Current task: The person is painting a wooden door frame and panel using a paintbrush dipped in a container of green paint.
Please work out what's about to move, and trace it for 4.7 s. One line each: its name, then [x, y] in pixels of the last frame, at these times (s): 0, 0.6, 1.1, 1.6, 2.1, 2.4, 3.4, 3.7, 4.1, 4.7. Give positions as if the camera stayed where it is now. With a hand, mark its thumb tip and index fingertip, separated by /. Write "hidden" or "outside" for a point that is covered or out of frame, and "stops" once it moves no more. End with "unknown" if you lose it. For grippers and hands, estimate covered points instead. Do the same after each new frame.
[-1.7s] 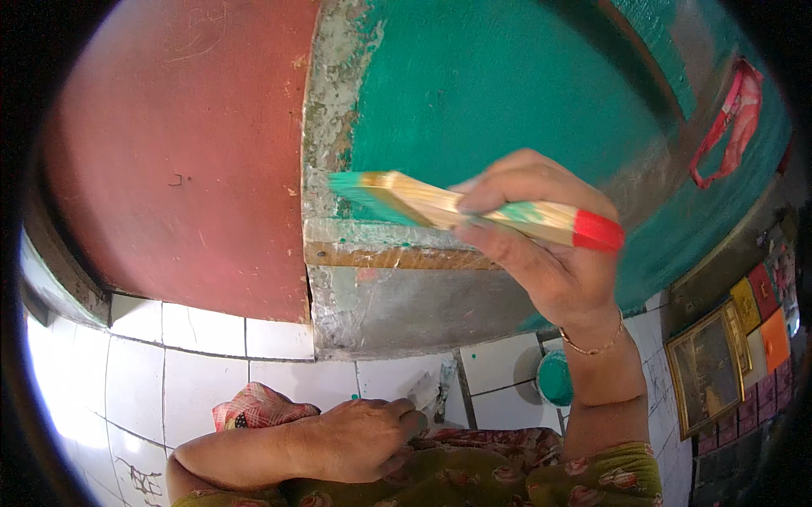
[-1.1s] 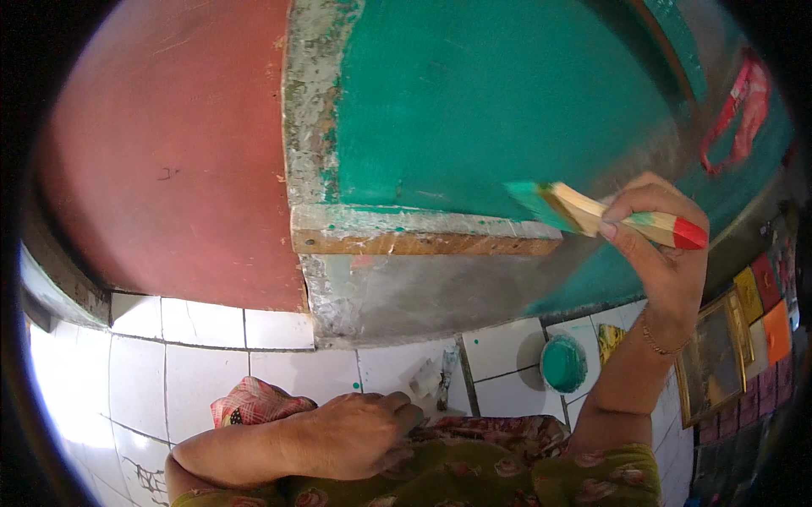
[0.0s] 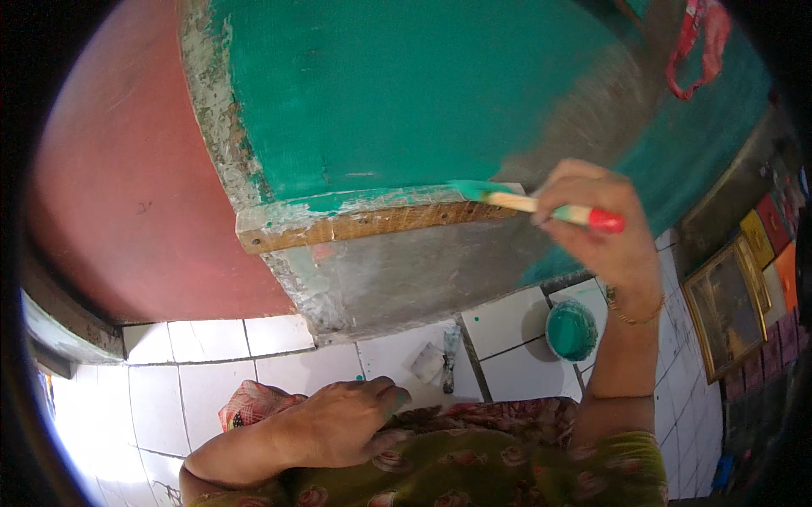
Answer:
wooden paintbrush with red tip: [523, 204] [565, 214] [644, 277] [583, 319] [572, 317] [564, 316] [612, 329] [667, 263] [615, 184] [578, 188]
left hand: [399, 437]/[404, 399] [408, 430]/[406, 395] [404, 406]/[402, 376] [419, 391]/[411, 366] [420, 393]/[412, 366] [418, 395]/[414, 368] [412, 391]/[403, 365] [415, 392]/[409, 365] [401, 402]/[393, 371] [376, 414]/[371, 379]
right hand: [548, 228]/[545, 215] [571, 243]/[574, 231] [645, 276]/[648, 276] [583, 318]/[588, 318] [568, 311]/[575, 315] [559, 319]/[566, 321] [626, 333]/[624, 334] [679, 272]/[678, 273] [633, 191]/[636, 187] [601, 188]/[606, 183]

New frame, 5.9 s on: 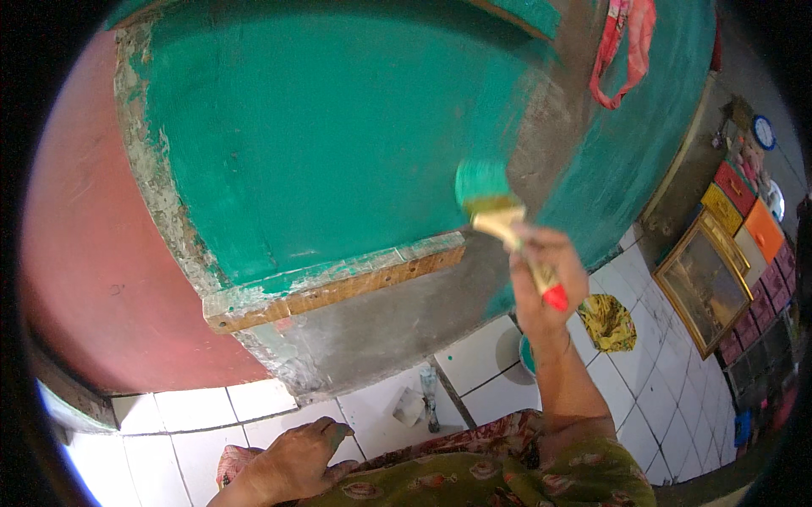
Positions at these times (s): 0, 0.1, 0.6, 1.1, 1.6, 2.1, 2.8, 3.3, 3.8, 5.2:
wooden paintbrush with red tip: [507, 231] [510, 253] [525, 128] [565, 135] [577, 136] [569, 118] [615, 84] [509, 240] [492, 220] [506, 279]
right hand: [514, 256]/[526, 252] [522, 267]/[530, 261] [538, 157]/[547, 132] [562, 161]/[572, 144] [575, 161]/[582, 150] [571, 154]/[583, 142] [623, 99]/[622, 101] [523, 246]/[527, 243] [508, 232]/[517, 224] [528, 301]/[532, 288]

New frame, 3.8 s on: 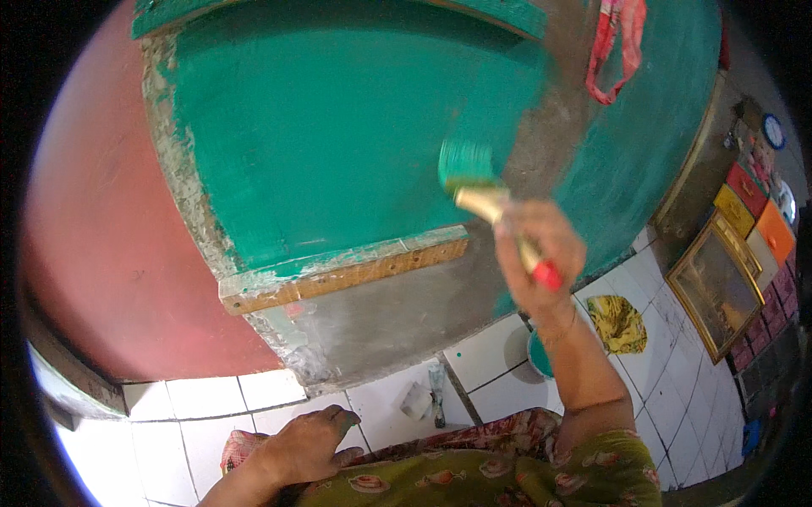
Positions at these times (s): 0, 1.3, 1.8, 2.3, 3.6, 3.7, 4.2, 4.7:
wooden paintbrush with red tip: [492, 210] [506, 267] [513, 269] [312, 294] [299, 280] [269, 284] [308, 250] [290, 272]
right hand: [508, 222]/[516, 214] [526, 288]/[531, 276] [549, 275]/[541, 274] [347, 293]/[347, 279] [298, 278]/[316, 278] [267, 271]/[287, 272] [289, 192]/[318, 210] [269, 227]/[301, 245]

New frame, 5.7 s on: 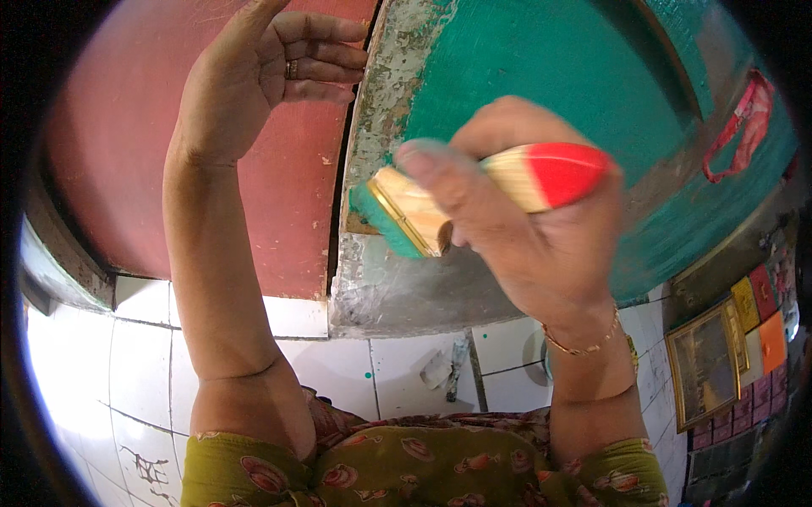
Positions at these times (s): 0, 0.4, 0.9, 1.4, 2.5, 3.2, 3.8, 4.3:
wooden paintbrush with red tip: [450, 200] [540, 183] [522, 209] [474, 188] [509, 238] [553, 247] [636, 242] [615, 251]
left hand: outside/[353, 38] outside/[366, 37] outside/[362, 42] outside/[367, 38] outside/[335, 35] outside/[331, 31] outside/[332, 32] outside/[337, 36]
right hand: [443, 153]/[469, 170] [523, 178]/[549, 179] [524, 227]/[544, 203] [492, 209]/[511, 185] [521, 257]/[543, 242] [564, 225]/[567, 232] [642, 252]/[652, 245] [622, 265]/[627, 257]

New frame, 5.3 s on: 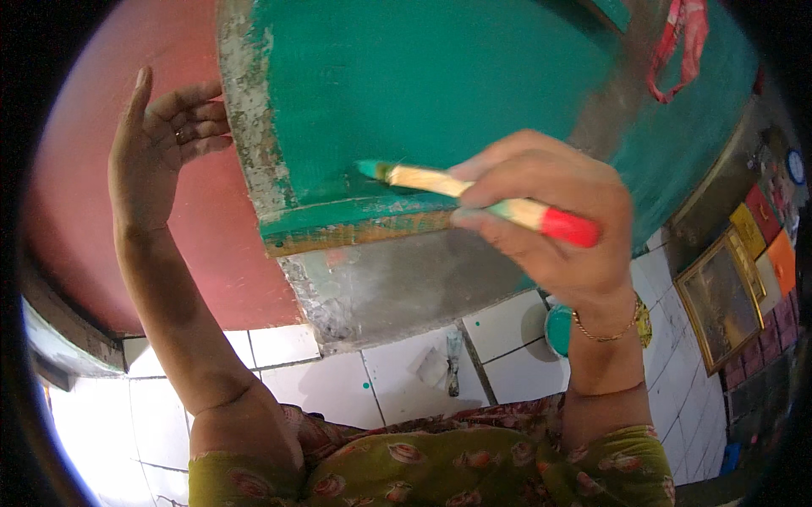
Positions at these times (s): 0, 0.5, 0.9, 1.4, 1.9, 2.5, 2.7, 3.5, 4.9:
wooden paintbrush with red tip: [454, 188] [415, 177] [356, 205] [311, 163] [342, 104] outside [355, 188] [373, 246] [385, 198]
left hand: [153, 75]/[225, 88] [141, 82]/[234, 81] [157, 72]/[235, 83] [158, 57]/[242, 86] [161, 65]/[243, 82] [161, 67]/[244, 82] [164, 64]/[247, 81] [159, 61]/[240, 85] [152, 77]/[233, 86]
right hand: [476, 217]/[484, 197] [437, 212]/[433, 187] [389, 217]/[395, 193] [325, 196]/[337, 159] [332, 167]/[344, 140] [372, 77]/[326, 53] [395, 264]/[356, 243] [413, 295]/[386, 278] [421, 231]/[425, 205]

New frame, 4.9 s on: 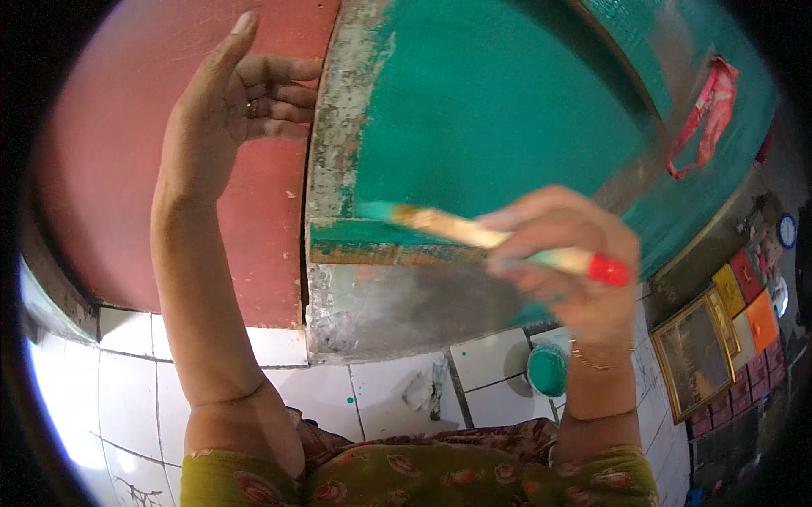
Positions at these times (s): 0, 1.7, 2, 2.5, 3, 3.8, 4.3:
wooden paintbrush with red tip: [472, 233] [582, 272] [515, 262] [521, 284] [577, 283] [580, 283] [664, 308]
left hand: [238, 30]/[314, 75] [232, 33]/[302, 74] [226, 30]/[297, 70] [228, 30]/[298, 70] [228, 33]/[298, 70] [221, 32]/[263, 70] [464, 331]/[443, 157]
right hand: [499, 268]/[508, 247] [589, 267]/[593, 265] [550, 262]/[547, 254] [546, 286]/[550, 280] [591, 286]/[595, 286] [592, 285]/[592, 282] [681, 310]/[677, 309]

